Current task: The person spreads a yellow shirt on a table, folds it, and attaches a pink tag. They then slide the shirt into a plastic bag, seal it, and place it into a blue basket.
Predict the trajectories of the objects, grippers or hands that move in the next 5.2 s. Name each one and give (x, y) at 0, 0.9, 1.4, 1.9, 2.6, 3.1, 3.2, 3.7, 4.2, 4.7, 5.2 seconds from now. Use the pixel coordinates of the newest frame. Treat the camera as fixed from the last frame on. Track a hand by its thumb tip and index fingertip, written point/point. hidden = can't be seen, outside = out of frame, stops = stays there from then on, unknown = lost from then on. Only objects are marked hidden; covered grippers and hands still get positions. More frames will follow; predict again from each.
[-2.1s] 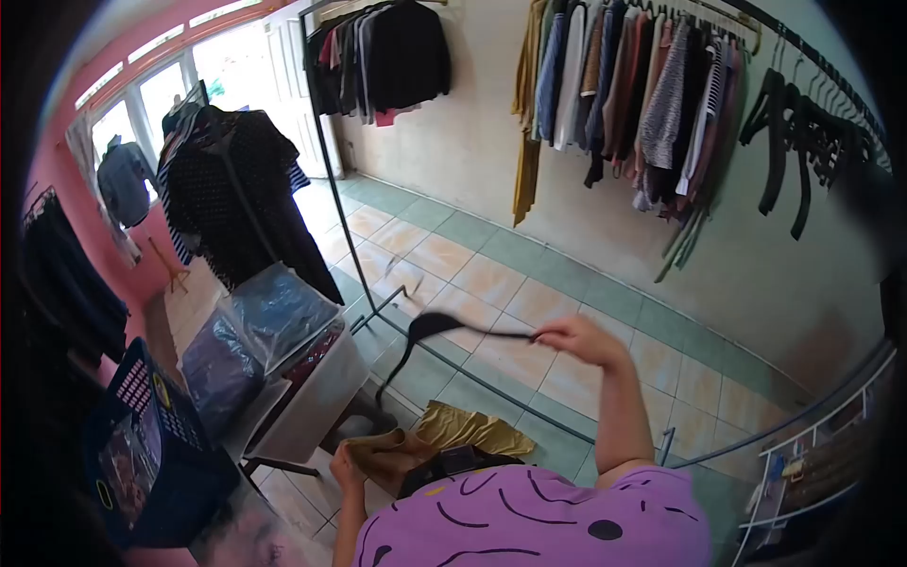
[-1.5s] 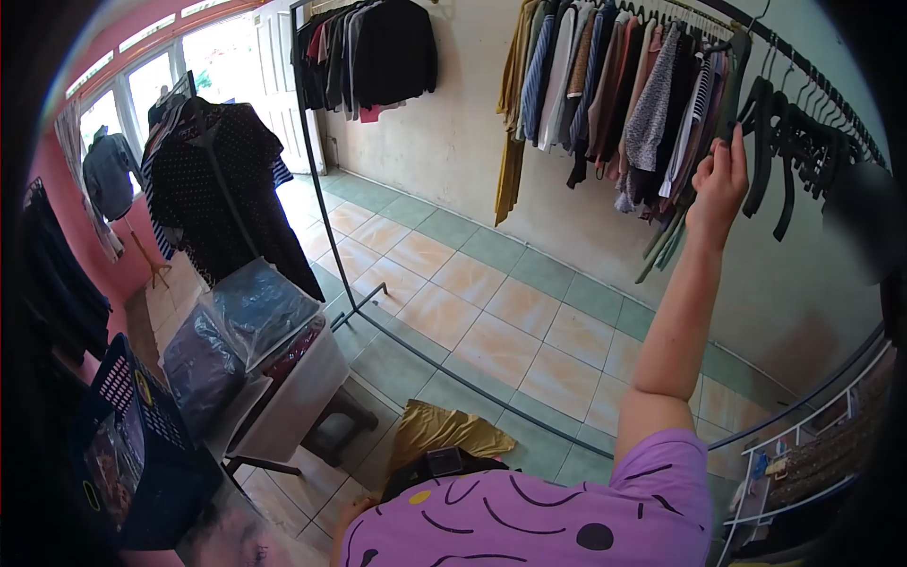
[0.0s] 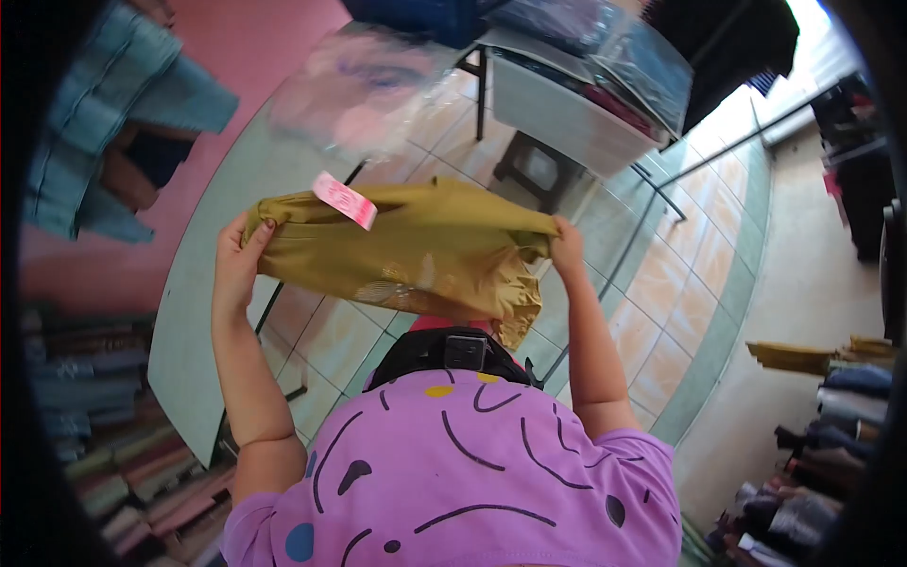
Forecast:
long mustard-yellow shirt: (411, 252) (235, 388) (222, 453) (152, 388) (118, 335) (190, 327) (194, 325) (203, 316) (215, 280) (212, 265) (261, 235)
left hand: (274, 230)/(280, 217) (172, 404)/(168, 392) (162, 559)/(159, 551) (98, 476)/(98, 474) (152, 478)/(146, 478) (206, 465)/(199, 455) (218, 474)/(209, 464) (201, 437)/(190, 426) (198, 372)/(189, 361) (225, 218)/(221, 202) (254, 111)/(252, 111)
right hand: (549, 234)/(542, 221) (275, 369)/(278, 355) (347, 292)/(348, 285) (212, 113)/(219, 103) (283, 24)/(297, 6) (343, 160)/(353, 154) (354, 165)/(363, 158) (361, 176)/(358, 172) (319, 218)/(304, 214) (358, 197)/(362, 197) (351, 221)/(356, 221)

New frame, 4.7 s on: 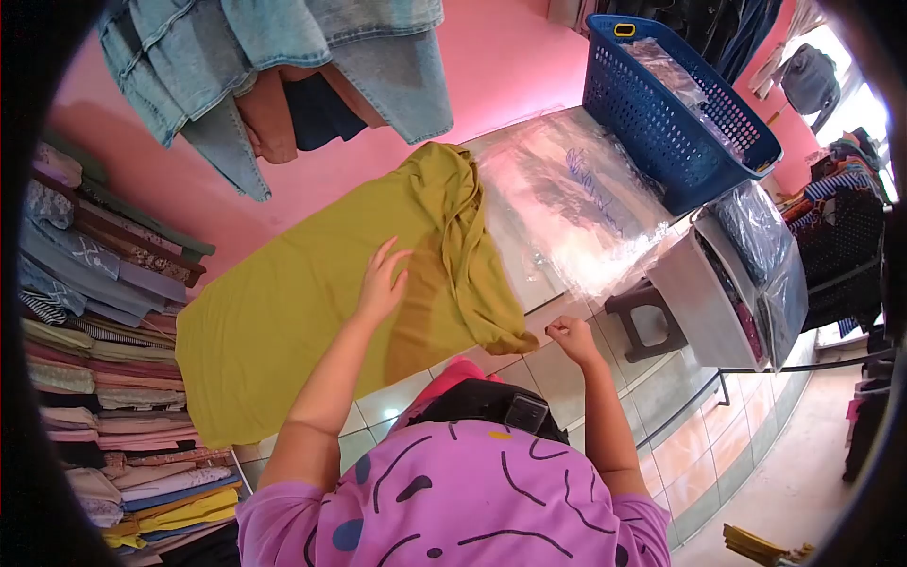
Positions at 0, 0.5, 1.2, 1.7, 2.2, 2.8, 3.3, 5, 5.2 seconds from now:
long mustard-yellow shirt: (347, 298) (409, 287) (441, 255) (464, 258) (470, 248) (427, 265) (379, 314) (318, 310) (327, 304)
left hand: (404, 273)/(408, 253) (456, 146)/(452, 142) (495, 77)/(495, 71) (479, 123)/(471, 123) (520, 126)/(521, 112) (478, 364)/(483, 361) (369, 384)/(379, 371) (169, 398)/(167, 398) (174, 374)/(173, 371)
right hand: (550, 330)/(551, 329) (524, 342)/(525, 340) (584, 330)/(576, 327) (600, 328)/(596, 326) (600, 326)/(603, 326) (601, 316)/(597, 313) (652, 288)/(650, 275) (644, 178)/(638, 174) (573, 169)/(578, 152)

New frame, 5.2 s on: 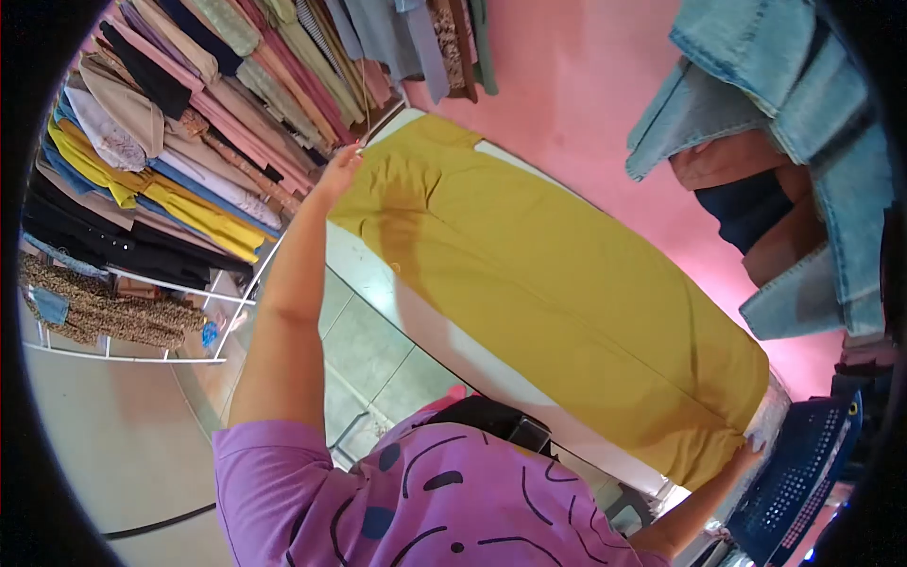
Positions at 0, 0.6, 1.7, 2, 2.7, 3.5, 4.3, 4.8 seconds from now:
long mustard-yellow shirt: (553, 291) (521, 272) (573, 321) (607, 345) (549, 304) (492, 240) (439, 226) (462, 237)
left hand: (359, 162)/(358, 154) (330, 200)/(326, 197) (383, 266)/(392, 241) (453, 320)/(458, 286) (365, 296)/(348, 273) (346, 217)/(365, 220) (332, 216)/(337, 196) (346, 193)/(348, 172)
right hand: (747, 439)/(761, 435) (557, 405)/(579, 378) (658, 491)/(661, 489) (705, 496)/(697, 493) (696, 429)/(716, 427) (417, 207)/(428, 205) (347, 260)/(345, 240) (460, 265)/(467, 242)

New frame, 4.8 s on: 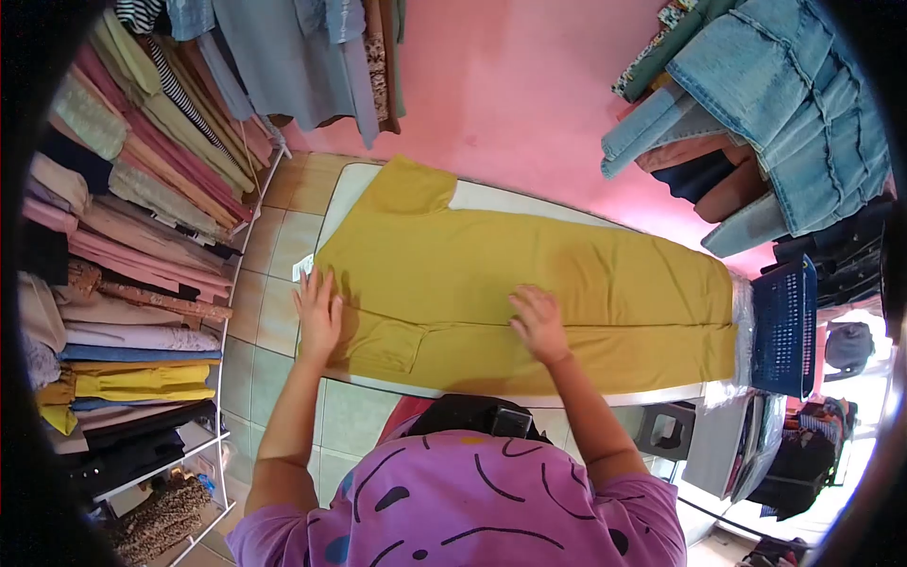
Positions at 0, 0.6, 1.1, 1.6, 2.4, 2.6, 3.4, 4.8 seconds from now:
long mustard-yellow shirt: (503, 295) (522, 289) (540, 326) (589, 331) (658, 324) (662, 326) (669, 344) (537, 348)
left hand: (343, 300)/(332, 273) (392, 189)/(383, 180) (344, 362)/(352, 361) (525, 356)/(536, 339) (519, 344)/(522, 340) (522, 348)/(528, 336) (494, 355)/(502, 353) (341, 362)/(333, 355)
right hand: (513, 322)/(514, 298) (596, 241)/(590, 219) (603, 339)/(610, 325) (694, 325)/(694, 323) (716, 294)/(716, 292) (726, 280)/(725, 283) (741, 350)/(738, 351) (617, 338)/(626, 316)

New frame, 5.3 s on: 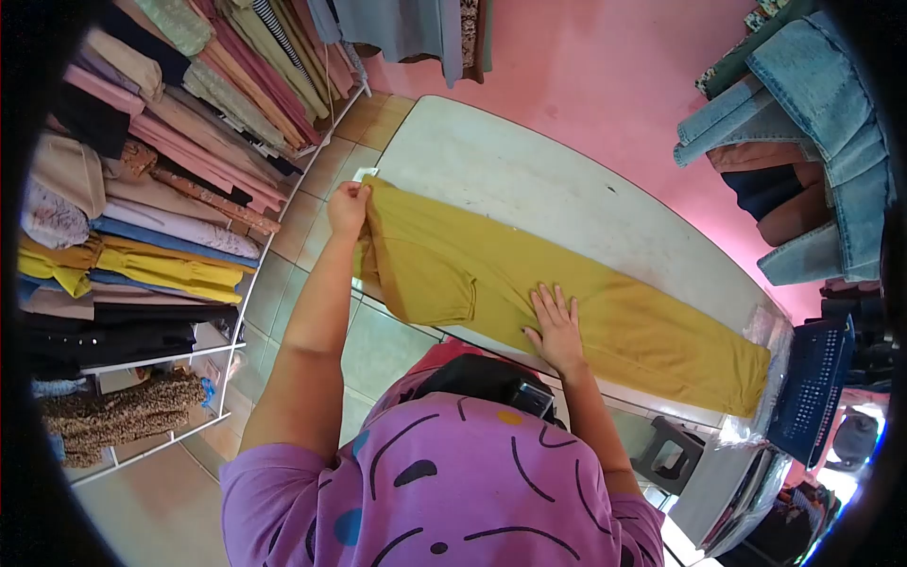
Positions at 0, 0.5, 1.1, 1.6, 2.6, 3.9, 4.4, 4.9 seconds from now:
long mustard-yellow shirt: (546, 291) (534, 292) (532, 299) (536, 297) (548, 297) (650, 334) (613, 323) (687, 353)
left hand: (370, 187)/(359, 187) (383, 312)/(393, 305) (376, 267)/(381, 264) (377, 286)/(381, 284) (426, 262)/(425, 225) (583, 370)/(598, 339) (593, 364)/(599, 340) (633, 308)/(650, 318)
right hand: (528, 328)/(537, 293) (487, 318)/(476, 298) (451, 314)/(448, 290) (438, 323)/(434, 304) (472, 281)/(478, 243) (744, 414)/(749, 415) (746, 387)/(752, 391) (735, 384)/(744, 355)

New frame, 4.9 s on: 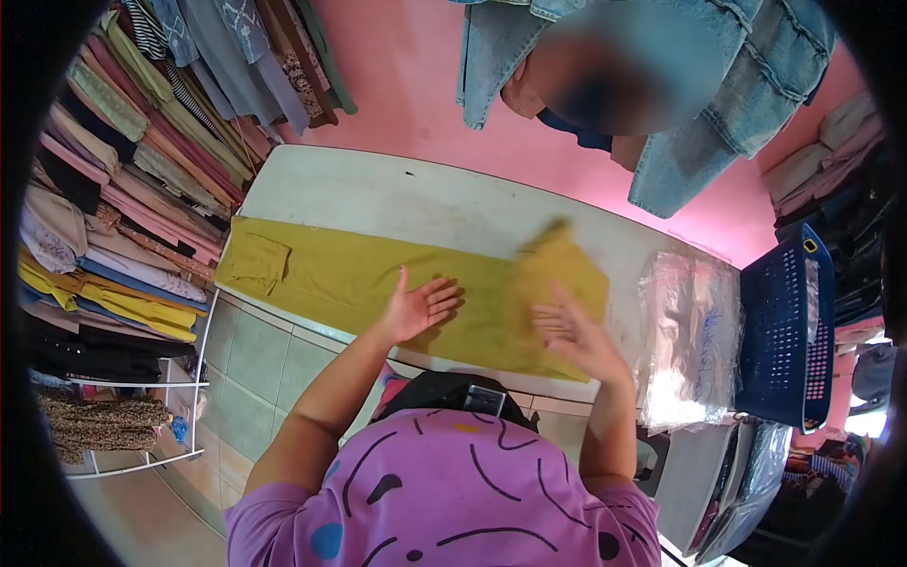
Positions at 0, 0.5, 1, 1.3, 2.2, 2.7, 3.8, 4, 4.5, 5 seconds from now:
long mustard-yellow shirt: (432, 291) (375, 278) (279, 258) (312, 272) (359, 275) (359, 275) (359, 275) (359, 275) (376, 285) (308, 260)
left hand: (403, 266)/(446, 278) (423, 280)/(432, 261) (200, 241)/(210, 221) (225, 251)/(233, 252) (284, 245)/(279, 218) (274, 234)/(266, 217) (295, 272)/(292, 238) (303, 274)/(303, 241) (368, 296)/(375, 263) (330, 247)/(357, 249)
right hand: (561, 331)/(567, 291) (576, 341)/(582, 318) (465, 299)/(481, 282) (454, 297)/(472, 289) (476, 287)/(500, 270) unknown

